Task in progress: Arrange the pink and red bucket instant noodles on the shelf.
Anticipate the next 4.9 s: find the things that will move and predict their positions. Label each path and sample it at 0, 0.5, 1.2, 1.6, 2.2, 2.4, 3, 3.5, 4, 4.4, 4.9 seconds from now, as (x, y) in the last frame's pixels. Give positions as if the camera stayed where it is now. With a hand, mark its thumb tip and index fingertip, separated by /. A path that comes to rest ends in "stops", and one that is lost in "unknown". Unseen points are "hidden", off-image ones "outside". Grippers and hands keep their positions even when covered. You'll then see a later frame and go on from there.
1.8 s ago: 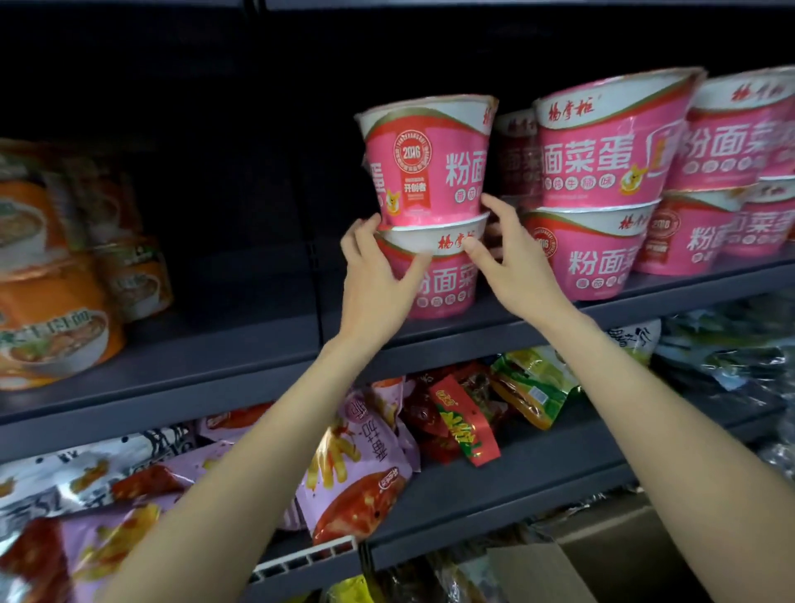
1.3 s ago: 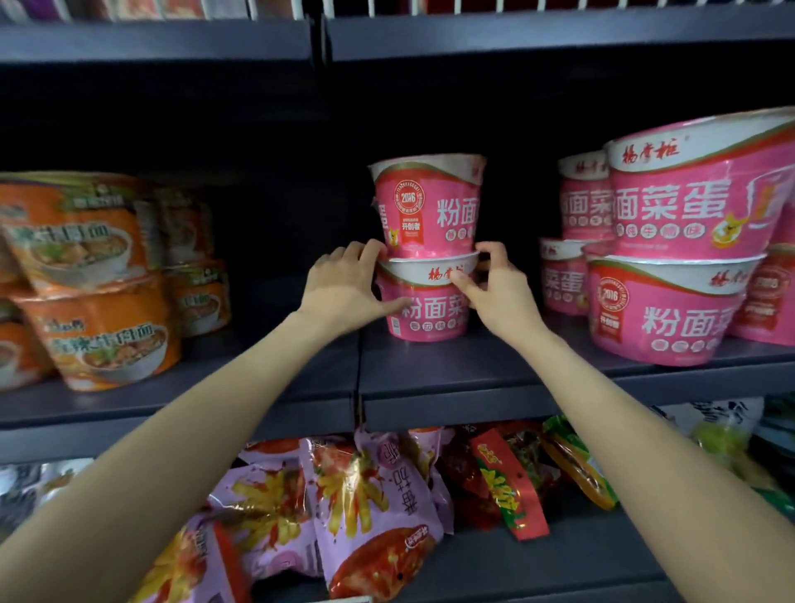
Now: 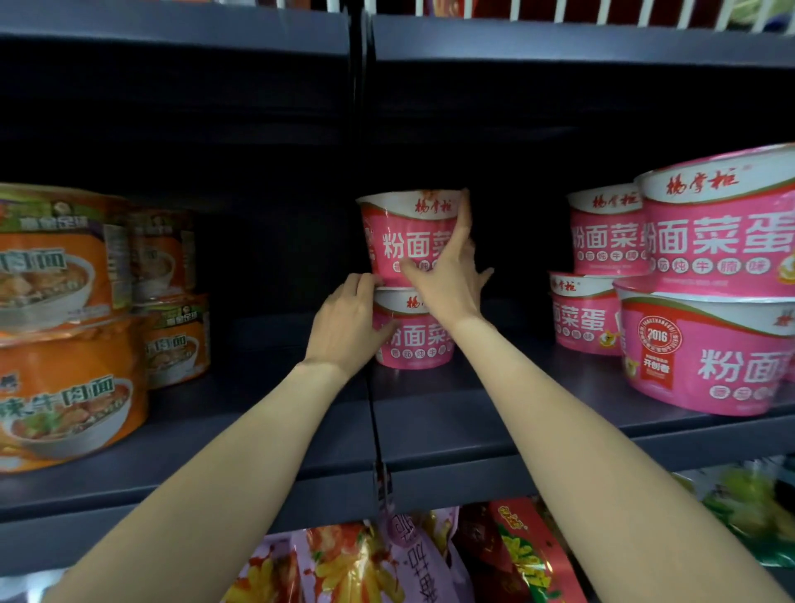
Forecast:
pink noodle bucket: (415, 239) (408, 237) (380, 240) stops
pink noodle bucket: (727, 224) (727, 224) (727, 224) (694, 224) (464, 233) (456, 236) (468, 236) (467, 233) (461, 232) (456, 236) (449, 235)
pink noodle bucket: (708, 351) (708, 351) (708, 351) (684, 351) (464, 366) (453, 365) (463, 366) (461, 366) (453, 365) (457, 370) (446, 371)
left hand: (396, 320)/(379, 280) (391, 325)/(371, 295) (618, 315)/(605, 267) outside/(643, 241) (490, 370)/(394, 248) (473, 372)/(380, 249) (483, 373)/(384, 256) (481, 370)/(380, 252) (461, 370)/(355, 256) (466, 362)/(388, 244) (473, 364)/(454, 279)
right hand: (399, 259)/(466, 196) (389, 266)/(460, 211) outside (744, 309)/outside (534, 328)/(536, 259) (484, 264)/(553, 211) (458, 260)/(558, 196) (488, 276)/(525, 208) (463, 284)/(527, 196) (482, 326)/(540, 251) (480, 335)/(523, 261)

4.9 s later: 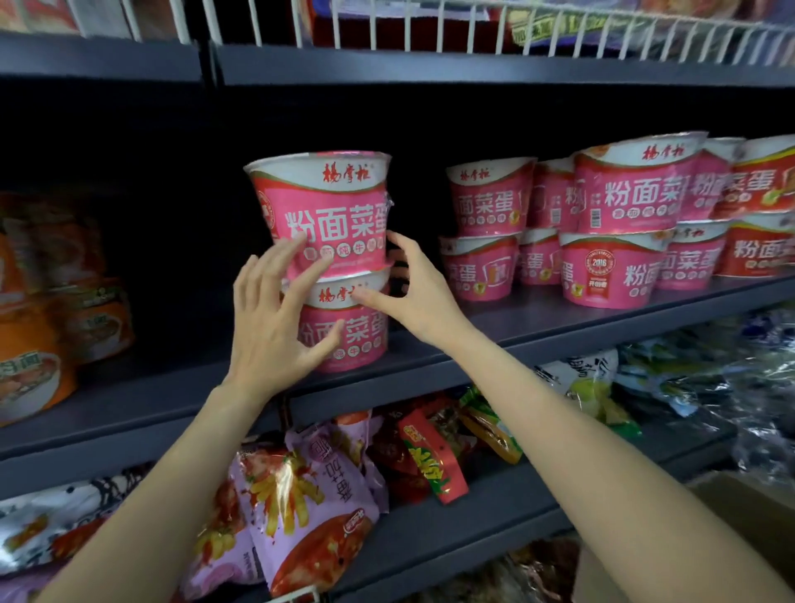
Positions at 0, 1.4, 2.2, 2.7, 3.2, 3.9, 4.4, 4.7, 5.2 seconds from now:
pink noodle bucket: (340, 323) (317, 323) stops
pink noodle bucket: (491, 196) (497, 195) (426, 201) (432, 201) (435, 201) (435, 201) (435, 201) (435, 201) hidden
pink noodle bucket: (481, 266) (491, 265) (437, 269) (449, 267) (456, 265) (476, 262) (476, 262) (476, 262) hidden
pink noodle bucket: (637, 184) (637, 184) (637, 184) (637, 184) (637, 184) (637, 184) (642, 184) (578, 181) (454, 201)
pink noodle bucket: (612, 267) (612, 267) (612, 267) (612, 267) (612, 267) (612, 267) (618, 270) (553, 279) (455, 297)
left hand: (345, 313)/(322, 250) (469, 278)/(464, 227) (409, 285)/(416, 245) (411, 290)/(411, 254) (415, 284)/(402, 240) (432, 278)/(425, 232) (657, 247)/(578, 214) (591, 265)/(526, 212) (464, 282)/(409, 236)
right hand: (348, 290)/(387, 231) (466, 246)/(507, 189) (422, 212)/(454, 168) (401, 224)/(446, 190) (450, 226)/(458, 198) (471, 247)/(465, 214) (650, 233)/(678, 202) (605, 245)/(615, 207) (499, 277)/(504, 224)

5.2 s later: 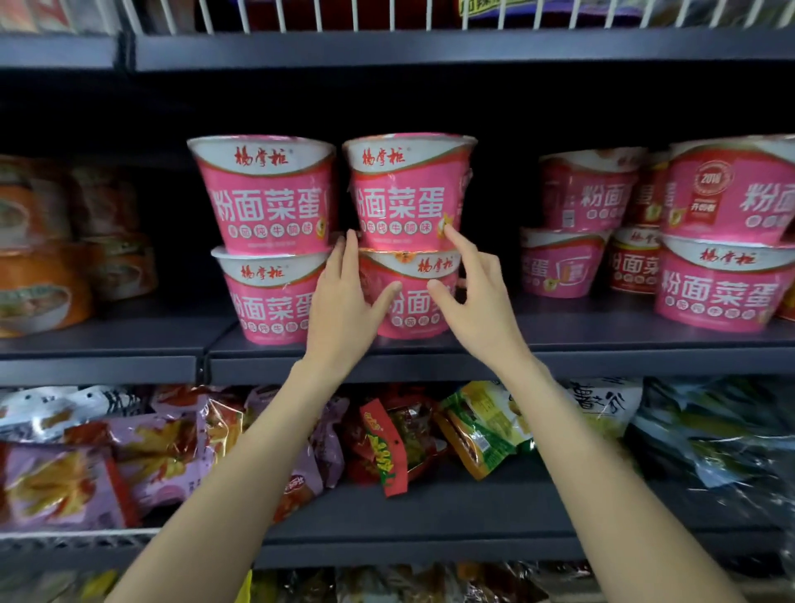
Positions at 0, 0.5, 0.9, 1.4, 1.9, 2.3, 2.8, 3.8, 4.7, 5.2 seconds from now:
pink noodle bucket: (410, 293) (409, 294) (408, 293) (404, 292) (407, 292) (402, 292) (404, 293) (389, 291) stops
pink noodle bucket: (589, 189) (589, 189) (589, 189) (589, 189) (589, 189) (589, 189) (589, 189) (588, 190) (573, 189) (559, 186)
left hand: (398, 279)/(348, 225) (439, 281)/(357, 223) (419, 286)/(350, 222) (433, 295)/(355, 236) (430, 291)/(360, 232) (422, 293)/(357, 232) (430, 294)/(371, 246) (557, 269)/(555, 227) (538, 275)/(537, 234) (534, 275)/(523, 226)
right hand: (432, 278)/(447, 221) (363, 212)/(472, 143) (436, 215)/(462, 187) (390, 224)/(464, 167) (394, 238)/(457, 181) (404, 231)/(455, 187) (392, 233)/(455, 183) (582, 247)/(609, 202) (564, 208)/(633, 159) (554, 216)/(619, 172)

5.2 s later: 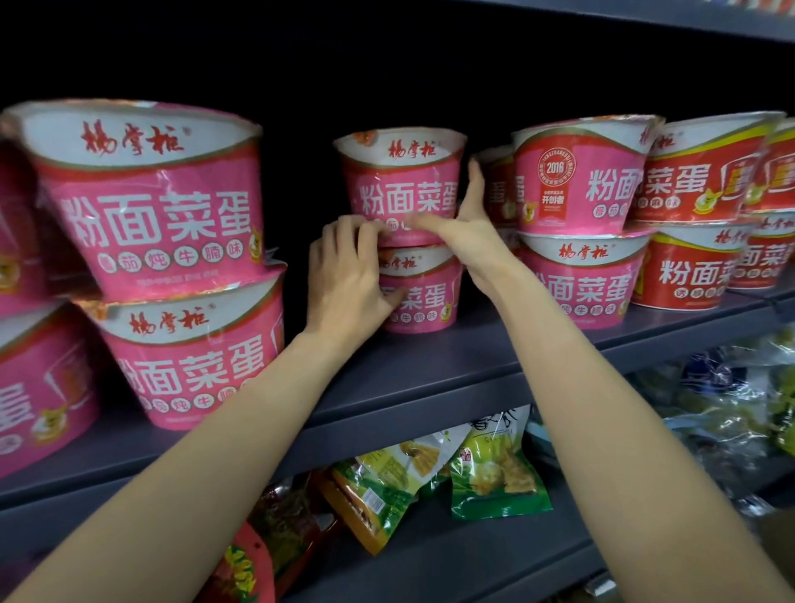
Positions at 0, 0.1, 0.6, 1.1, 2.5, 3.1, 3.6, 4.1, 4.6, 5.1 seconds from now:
pink noodle bucket: (402, 184) (401, 186) (414, 188) (400, 187) (307, 185) stops
pink noodle bucket: (417, 288) (417, 290) (415, 290) (414, 292) (341, 285) (341, 285) hidden hidden hidden hidden
pink noodle bucket: (584, 175) (584, 175) (584, 175) (584, 175) (584, 175) (496, 181) (387, 188) stops
pink noodle bucket: (584, 280) (584, 280) (584, 280) (584, 280) (584, 280) (502, 302) (401, 317) (396, 321) stops
left hand: (396, 294)/(372, 236) (396, 294)/(371, 230) (406, 292)/(382, 231) (407, 300)/(380, 246) (520, 263)/(505, 212) (470, 301)/(457, 241) (382, 292)/(361, 261) (402, 241)/(335, 174) (379, 222)/(308, 153) (384, 261)/(321, 175)
right hand: (405, 222)/(468, 167) (385, 226)/(463, 159) (396, 225)/(476, 160) (403, 227)/(461, 171) (620, 240)/(636, 207) (519, 279)/(556, 221) (415, 271)/(449, 226) (439, 226)/(443, 173) (410, 226)/(464, 182) (423, 254)/(458, 207)

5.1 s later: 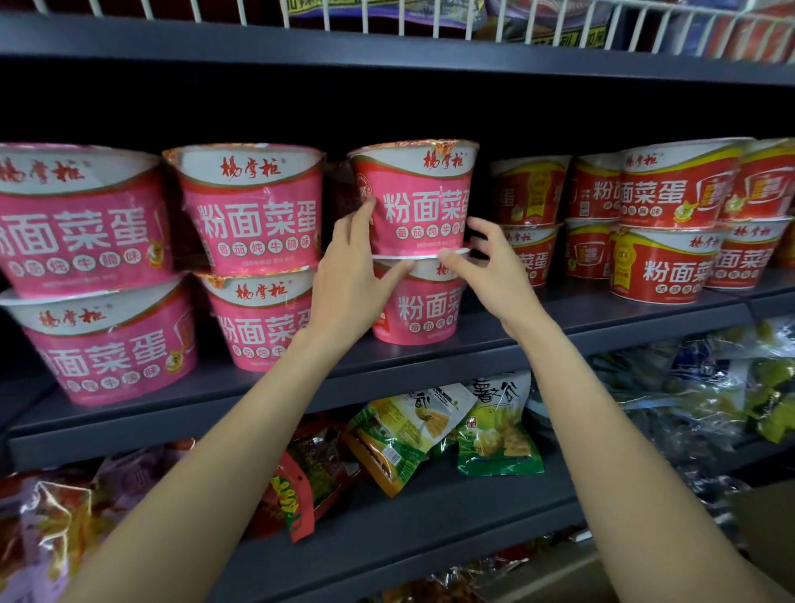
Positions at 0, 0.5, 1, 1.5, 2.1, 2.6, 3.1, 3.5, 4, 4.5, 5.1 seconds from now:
red noodle bucket: (529, 190) (529, 190) (529, 190) (529, 190) (529, 190) (529, 190) (531, 189) (487, 194) stops
red noodle bucket: (530, 255) (530, 255) (530, 255) (530, 255) (530, 255) (530, 255) (524, 258) (492, 262) (482, 264) stops
left hand: (411, 254)/(368, 189) (400, 258)/(363, 200) (459, 269)/(462, 244) (523, 337)/(518, 336) (539, 322)/(527, 311) (527, 244)/(492, 216) (513, 254)/(501, 220) (482, 270)/(466, 237) (474, 284)/(460, 247) (473, 288)/(473, 245) (467, 296)/(468, 244)
right hand: (441, 249)/(470, 213) (431, 251)/(453, 222) (456, 260)/(466, 237) (563, 353)/(570, 330) (583, 332)/(569, 324) (573, 255)/(566, 224) (531, 242)/(538, 228) (496, 238)/(500, 227) (463, 211)/(492, 197) (474, 214)/(487, 195) (473, 215)/(503, 182)

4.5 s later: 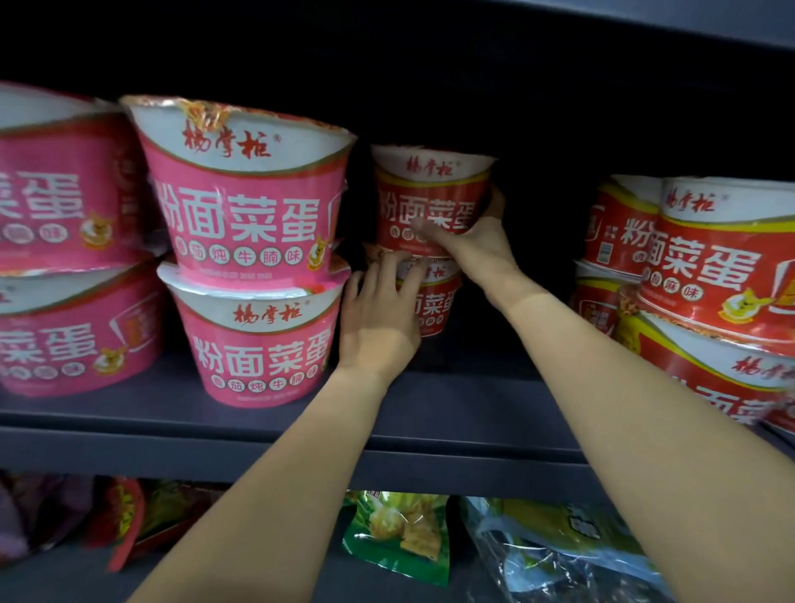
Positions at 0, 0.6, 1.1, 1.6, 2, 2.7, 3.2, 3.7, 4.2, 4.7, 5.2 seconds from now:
red noodle bucket: (422, 293) (420, 292) (420, 290) (439, 286) (439, 286) hidden hidden hidden hidden hidden hidden
red noodle bucket: (727, 259) (727, 259) (727, 259) (727, 259) (760, 260) (468, 228) (448, 227) (477, 231) (465, 228) (468, 226) (458, 223)
red noodle bucket: (702, 370) (702, 370) (702, 370) (702, 370) (706, 381) (459, 367) (439, 366) (464, 379) (464, 379) (460, 372) (452, 368)
left hand: (400, 327)/(413, 269) (392, 334)/(408, 267) (398, 326)/(401, 258) (437, 302)/(436, 241) (752, 373)/(608, 263) (484, 345)/(387, 253) (449, 356)/(366, 286) (462, 285)/(399, 192) (445, 299)/(395, 215) (419, 337)/(392, 261) (415, 373)/(376, 264)
right hand: (412, 227)/(457, 203) (414, 228)/(483, 189) (432, 269)/(439, 246) (499, 303)/(489, 257) (789, 363)/outside (489, 312)/(520, 268) (433, 264)/(556, 184) (510, 290)/(567, 210) (477, 308)/(543, 221) (498, 358)/(536, 274) (460, 366)/(506, 275)

